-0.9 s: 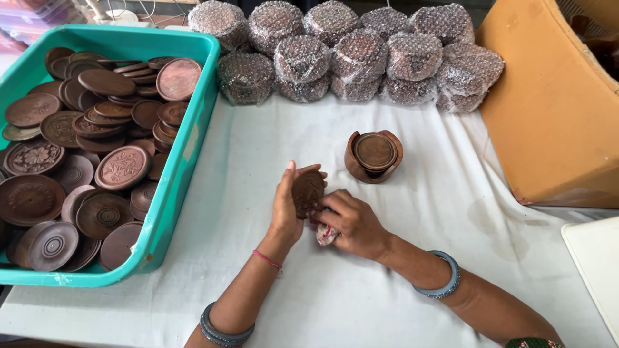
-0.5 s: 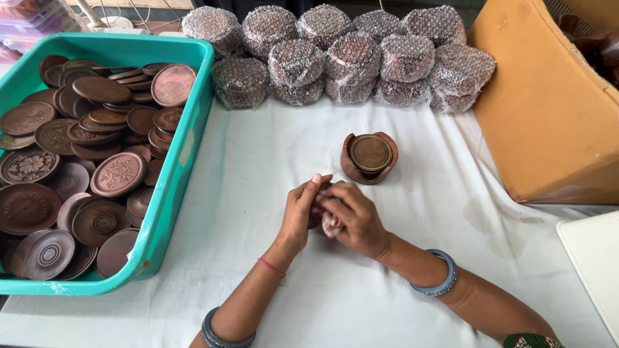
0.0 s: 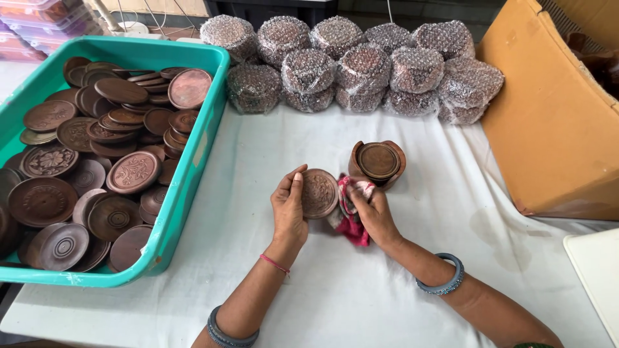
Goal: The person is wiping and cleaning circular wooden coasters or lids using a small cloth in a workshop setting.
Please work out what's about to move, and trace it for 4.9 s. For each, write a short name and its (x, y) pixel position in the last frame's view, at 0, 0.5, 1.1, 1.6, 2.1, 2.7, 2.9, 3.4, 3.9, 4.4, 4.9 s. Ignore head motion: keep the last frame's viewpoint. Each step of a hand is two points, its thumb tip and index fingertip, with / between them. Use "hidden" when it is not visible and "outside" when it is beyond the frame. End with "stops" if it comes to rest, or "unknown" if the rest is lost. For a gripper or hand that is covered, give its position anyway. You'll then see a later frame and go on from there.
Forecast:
carved round wooden coaster: (318, 193) (329, 218) (325, 202) (327, 204) (329, 206) (330, 213) (338, 211) (340, 203) (329, 191) (326, 184) (317, 194)
pink and white cloth: (352, 213) (344, 203) (342, 203) (347, 216) (350, 203) (353, 201) (356, 197) (365, 204) (361, 211) (356, 217) (337, 224)
left hand: (301, 174)/(308, 168) (321, 183)/(337, 174) (311, 178)/(341, 174) (328, 187)/(331, 167) (322, 180)/(335, 172) (328, 181)/(339, 181) (350, 226)/(347, 218) (350, 202)/(346, 199) (320, 182)/(320, 172) (308, 177)/(309, 174) (300, 176)/(316, 170)
right hand: (352, 189)/(347, 181) (340, 203)/(341, 183) (335, 203)/(336, 181) (338, 214)/(334, 195) (345, 193)/(345, 177) (347, 190)/(347, 175) (352, 189)/(352, 175) (364, 181)/(355, 178) (356, 186)/(352, 184) (349, 194)/(347, 190) (328, 231)/(328, 205)

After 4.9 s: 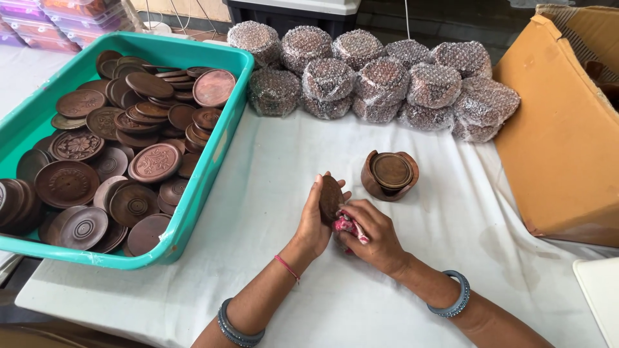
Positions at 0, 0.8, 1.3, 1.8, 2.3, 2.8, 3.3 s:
carved round wooden coaster: (330, 198) (339, 201) (338, 212) (338, 214) (333, 205) (335, 212) (330, 204)
pink and white cloth: (348, 228) (341, 231) (355, 212) (353, 211) (343, 241) (356, 213) (342, 238)
left hand: (315, 178)/(329, 175) (322, 180)/(351, 181) (334, 182)/(355, 185) (333, 183)/(354, 187) (327, 180)/(345, 186) (339, 187)/(350, 190) (320, 179)/(342, 181)
right hand: (338, 235)/(341, 209) (341, 238)/(335, 217) (352, 216)/(352, 193) (351, 209)/(351, 189) (339, 247)/(332, 229) (353, 216)/(352, 196) (337, 238)/(338, 226)

